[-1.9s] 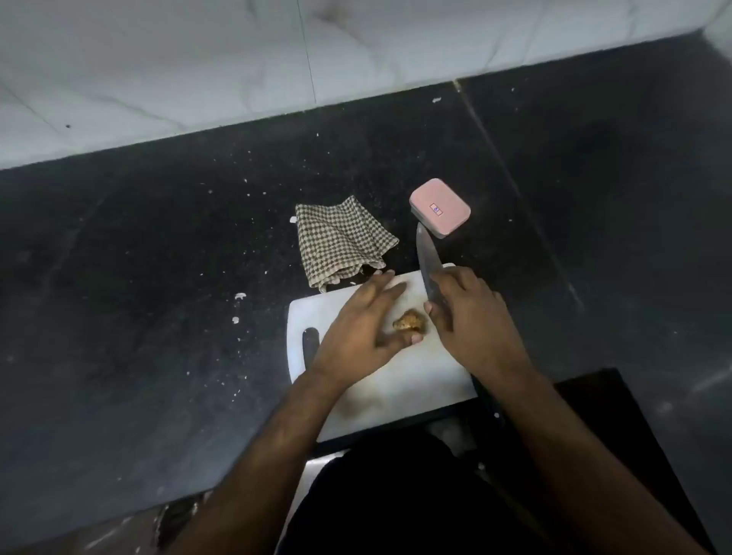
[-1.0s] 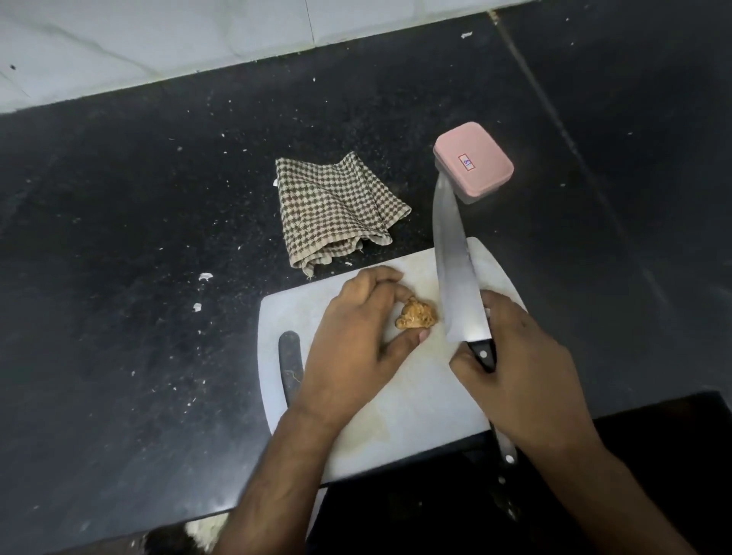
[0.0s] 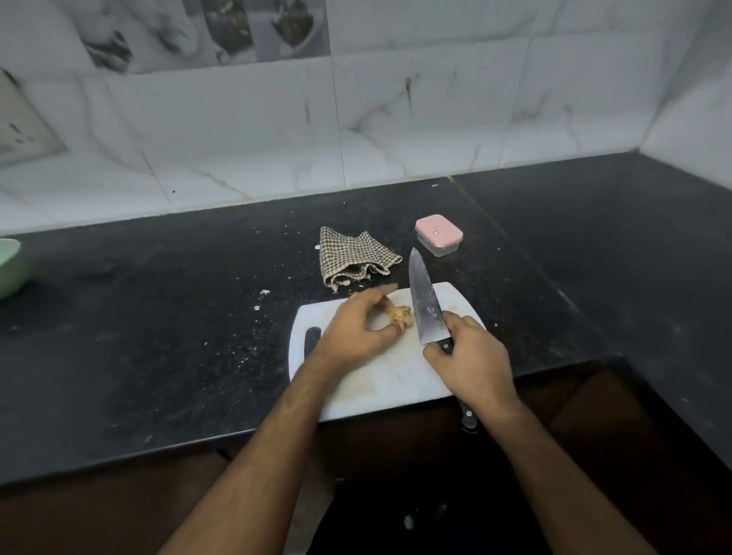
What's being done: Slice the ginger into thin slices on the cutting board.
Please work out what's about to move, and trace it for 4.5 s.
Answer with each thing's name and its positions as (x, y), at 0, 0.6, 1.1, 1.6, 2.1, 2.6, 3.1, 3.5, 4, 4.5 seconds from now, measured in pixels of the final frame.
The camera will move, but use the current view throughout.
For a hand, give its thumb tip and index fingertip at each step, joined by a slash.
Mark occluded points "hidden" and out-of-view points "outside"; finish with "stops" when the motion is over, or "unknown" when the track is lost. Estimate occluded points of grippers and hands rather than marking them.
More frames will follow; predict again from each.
large kitchen knife with black handle: (433, 328) (433, 329) (446, 326) (437, 331) (434, 337) (434, 337) (432, 331) (423, 329) (449, 340) (441, 341)
left hand: (403, 324)/(399, 289) (414, 329)/(404, 310) (407, 326)/(403, 307) (403, 322)/(402, 292) (404, 325)/(407, 301) (402, 324)/(408, 302) (404, 326)/(409, 302) (401, 326)/(406, 301) (403, 325)/(410, 308) (400, 321)/(404, 306)
right hand: (428, 338)/(437, 314) (429, 339)/(437, 327) (445, 344)/(447, 322) (445, 345)/(447, 346) (445, 350)/(446, 351) (452, 354)/(449, 352) (449, 353)/(440, 344) (441, 350)/(431, 340) (462, 352)/(466, 361) (456, 358)/(457, 360)

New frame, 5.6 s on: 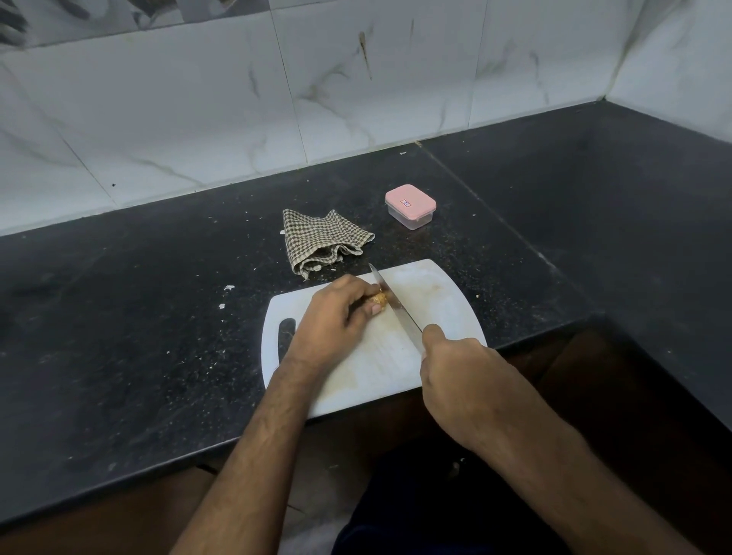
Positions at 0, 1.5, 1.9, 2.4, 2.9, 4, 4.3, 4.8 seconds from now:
large kitchen knife with black handle: (414, 332) (412, 323) (409, 320) (402, 317) (417, 314) (418, 331) (417, 338) (404, 348)
knob of ginger: (380, 299) (377, 300) (377, 299) (375, 299) (371, 302) (372, 302) (368, 317) (366, 320)
left hand: (376, 304)/(379, 291) (377, 303)/(380, 291) (377, 303)/(380, 291) (375, 303)/(378, 291) (376, 313)/(379, 294) (387, 309)/(377, 294) (379, 333)/(368, 306) (381, 335)/(370, 314)
right hand: (430, 352)/(424, 346) (429, 338)/(423, 337) (423, 332)/(420, 332) (417, 331)/(413, 324) (427, 316)/(431, 326) (427, 339)/(431, 347) (428, 349)/(433, 357) (416, 361)/(421, 365)

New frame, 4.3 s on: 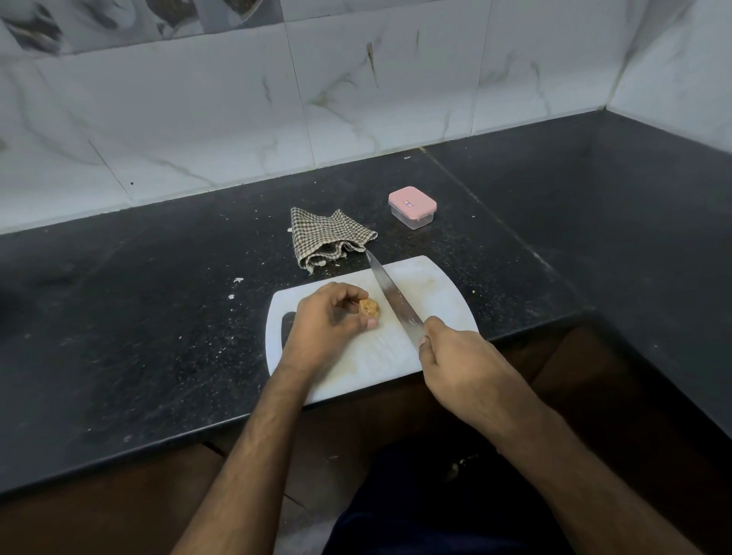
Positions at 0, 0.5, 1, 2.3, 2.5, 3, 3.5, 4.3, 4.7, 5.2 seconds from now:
large kitchen knife with black handle: (413, 326) (401, 335) (404, 335) (397, 331) (404, 324) (401, 338) (403, 336) (395, 333) (408, 321) (399, 339)
left hand: (378, 323)/(368, 298) (380, 325)/(370, 304) (371, 317)/(371, 305) (377, 323)/(378, 308) (374, 321)/(372, 306) (376, 320)/(378, 307) (378, 319)/(377, 309) (376, 321)/(379, 304) (371, 318)/(367, 304) (367, 330)/(371, 306)
right hand: (423, 336)/(427, 344) (411, 347)/(416, 350) (411, 350)/(412, 345) (408, 345)/(403, 339) (416, 331)/(414, 336) (408, 352)/(409, 347) (410, 355)/(407, 346) (405, 348)/(399, 341) (421, 334)/(421, 339) (406, 356)/(408, 354)

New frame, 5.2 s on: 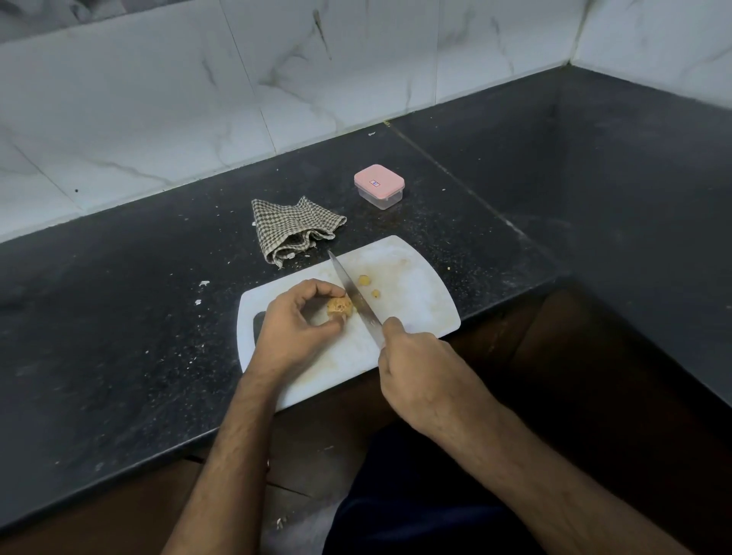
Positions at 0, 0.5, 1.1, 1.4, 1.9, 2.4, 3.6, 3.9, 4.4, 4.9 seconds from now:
large kitchen knife with black handle: (374, 327) (380, 324) (372, 327) (365, 317) (360, 309) (381, 302) (370, 319) (374, 322) (376, 322) (391, 312)
thin ginger slices: (371, 288) (371, 288) (371, 288) (371, 288) (371, 288) (368, 304) (369, 296) stops
left hand: (343, 320)/(344, 295) (346, 309)/(344, 296) (346, 308)/(343, 292) (347, 310)/(345, 293) (348, 310)/(346, 294) (342, 305)/(339, 291) (347, 308)/(341, 294) (343, 312)/(340, 295) (341, 311)/(344, 290) (353, 313)/(359, 297)
right hand: (383, 344)/(385, 342) (388, 340)/(390, 339) (383, 353)/(380, 339) (386, 342)/(374, 320) (377, 332)/(366, 312) (400, 316)/(397, 316) (385, 334)/(380, 322) (388, 343)/(384, 328) (386, 343)/(385, 330) (405, 325)/(407, 328)

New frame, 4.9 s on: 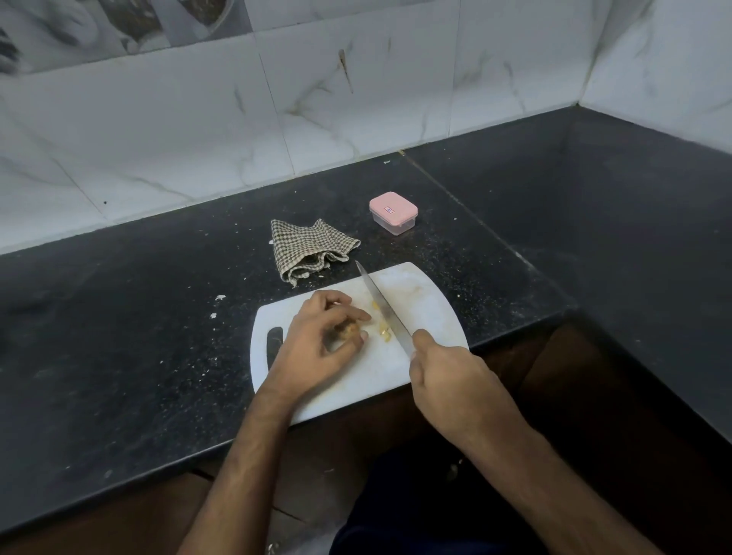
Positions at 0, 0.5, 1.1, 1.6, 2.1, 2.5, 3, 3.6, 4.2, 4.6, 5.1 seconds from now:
large kitchen knife with black handle: (403, 335) (412, 330) (400, 353) (421, 334) (432, 322) (417, 335) (408, 326) (393, 344) (393, 338) (398, 333) (400, 326)
knob of ginger: (349, 331) (341, 329) (336, 321) (336, 321) (342, 319) (342, 320) (352, 318) (348, 317) (347, 316) (348, 314) (352, 310)
thin ginger slices: (383, 327) (383, 327) (386, 313) (397, 310) (406, 308) stops
left hand: (364, 334)/(370, 319) (365, 326)/(368, 301) (350, 329)/(348, 308) (354, 329)/(347, 308) (360, 331)/(348, 306) (361, 328)/(350, 306) (354, 331)/(356, 302) (356, 327)/(351, 306) (347, 328)/(342, 296) (353, 324)/(353, 303) (363, 314)/(348, 304)
right hand: (415, 349)/(417, 352) (420, 347)/(424, 355) (411, 363)/(418, 379) (432, 344)/(435, 351) (441, 336)/(446, 338) (426, 351)/(427, 347) (418, 336)/(425, 342) (405, 357)/(408, 367) (404, 352)/(405, 362) (408, 344)/(411, 352) (414, 344)/(420, 358)

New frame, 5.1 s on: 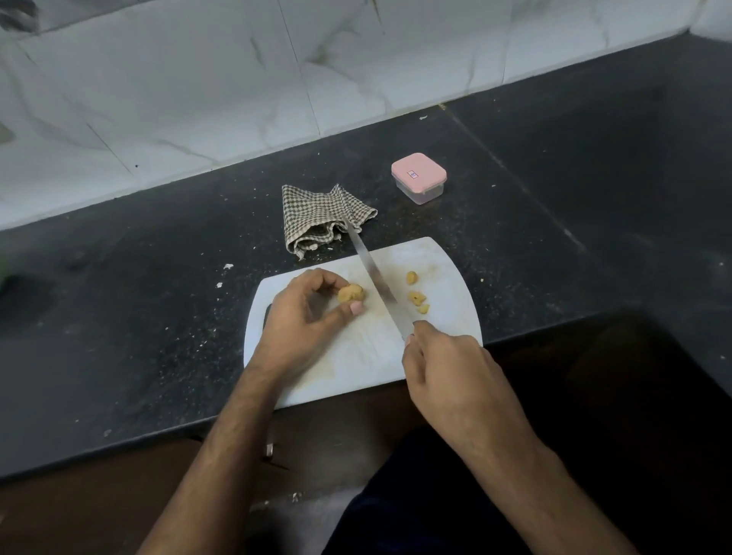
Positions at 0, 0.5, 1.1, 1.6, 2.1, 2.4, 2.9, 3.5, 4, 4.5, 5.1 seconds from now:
large kitchen knife with black handle: (400, 318) (404, 315) (400, 307) (398, 311) (389, 333) (382, 342) (374, 345) (374, 341) (369, 336) (369, 327) (366, 314)
left hand: (363, 300)/(349, 287) (355, 309)/(351, 280) (358, 307)/(342, 288) (339, 314)/(353, 279) (345, 316)/(350, 289) (353, 312)/(349, 293) (346, 308)/(352, 287) stops
right hand: (414, 339)/(420, 356) (411, 336)/(414, 330) (408, 331)/(415, 313) (399, 336)/(412, 322) (395, 353)/(403, 353) (391, 357)/(397, 368) (381, 361)/(383, 362) (375, 368)/(381, 345) (380, 378)/(376, 346) (387, 371)/(382, 343) (389, 344)/(379, 324)

